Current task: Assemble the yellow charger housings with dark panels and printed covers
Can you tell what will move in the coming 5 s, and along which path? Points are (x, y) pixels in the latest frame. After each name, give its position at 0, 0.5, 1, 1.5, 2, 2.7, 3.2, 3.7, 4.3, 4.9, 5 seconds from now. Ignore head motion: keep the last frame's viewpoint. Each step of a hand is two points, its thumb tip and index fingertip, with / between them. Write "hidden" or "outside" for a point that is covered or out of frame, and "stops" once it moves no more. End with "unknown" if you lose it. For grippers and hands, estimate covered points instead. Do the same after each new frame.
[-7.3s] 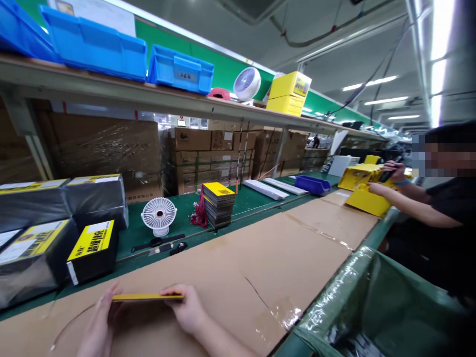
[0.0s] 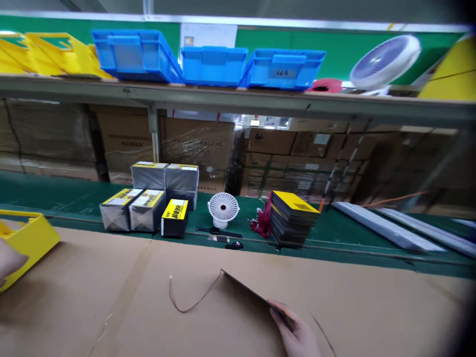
yellow charger housing: hidden (69, 289) (163, 326) outside outside outside outside outside (213, 300) (216, 283) (215, 283)
dark panel with yellow QR face and wire: (257, 297) (252, 277) (246, 252) (217, 249) (214, 264) (217, 275) (213, 277) (219, 259) (217, 274) stops

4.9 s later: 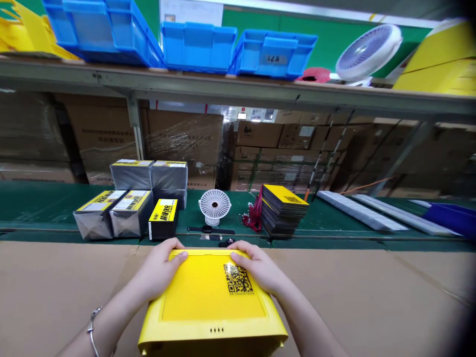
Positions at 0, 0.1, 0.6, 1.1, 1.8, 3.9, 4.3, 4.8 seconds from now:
yellow charger housing: (212, 307) (211, 307) (210, 310) (206, 315) (206, 332) stops
dark panel with yellow QR face and wire: (212, 288) (212, 288) (212, 289) (207, 289) (214, 316) (214, 316) (214, 316) hidden
yellow and black printed cover: (164, 210) (164, 210) (164, 210) (146, 191) outside (187, 336) (236, 285) (205, 276)
white and blue adhesive backing sheet: hidden hidden hidden (145, 192) outside hidden hidden hidden
left hand: (188, 251)/(183, 257) (189, 244)/(183, 252) (167, 234)/(163, 217) (128, 205)/(122, 198) unknown
right hand: (231, 254)/(229, 255) (230, 256)/(229, 256) (227, 262)/(226, 257) (229, 259)/(228, 262) outside outside (262, 337)/(253, 295) (249, 316)/(244, 278)

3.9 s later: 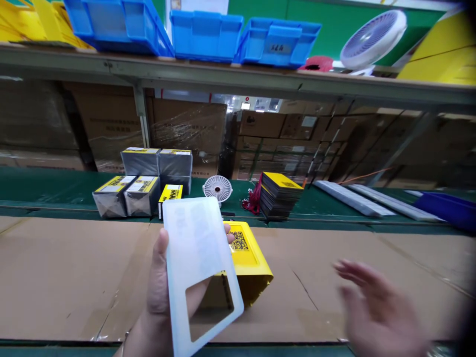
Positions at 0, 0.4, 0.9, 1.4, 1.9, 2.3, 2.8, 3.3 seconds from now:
yellow and black printed cover: (201, 273) (239, 241) (216, 239) (222, 240) (222, 239) (223, 237) (219, 241) (216, 241)
left hand: (162, 229)/(205, 216) (215, 277)/(188, 208) (212, 268)/(206, 229) (219, 275)/(213, 231) (218, 269)/(212, 233) (217, 270)/(212, 234) (199, 270)/(203, 231) (215, 262)/(213, 227)
right hand: (313, 301)/(333, 273) (256, 259)/(251, 237) (247, 260)/(244, 238) (256, 265)/(250, 243) (256, 264)/(251, 244) (256, 262)/(252, 246) (257, 266)/(251, 235) (221, 248)/(216, 224)

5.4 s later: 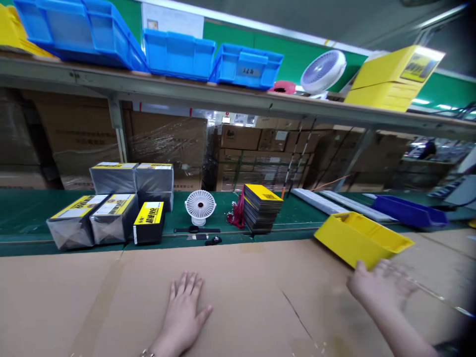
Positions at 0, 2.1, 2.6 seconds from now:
yellow charger housing: (362, 241) hidden outside
right hand: (355, 270)/(357, 264) (262, 204)/(261, 200) (256, 204)/(258, 198)

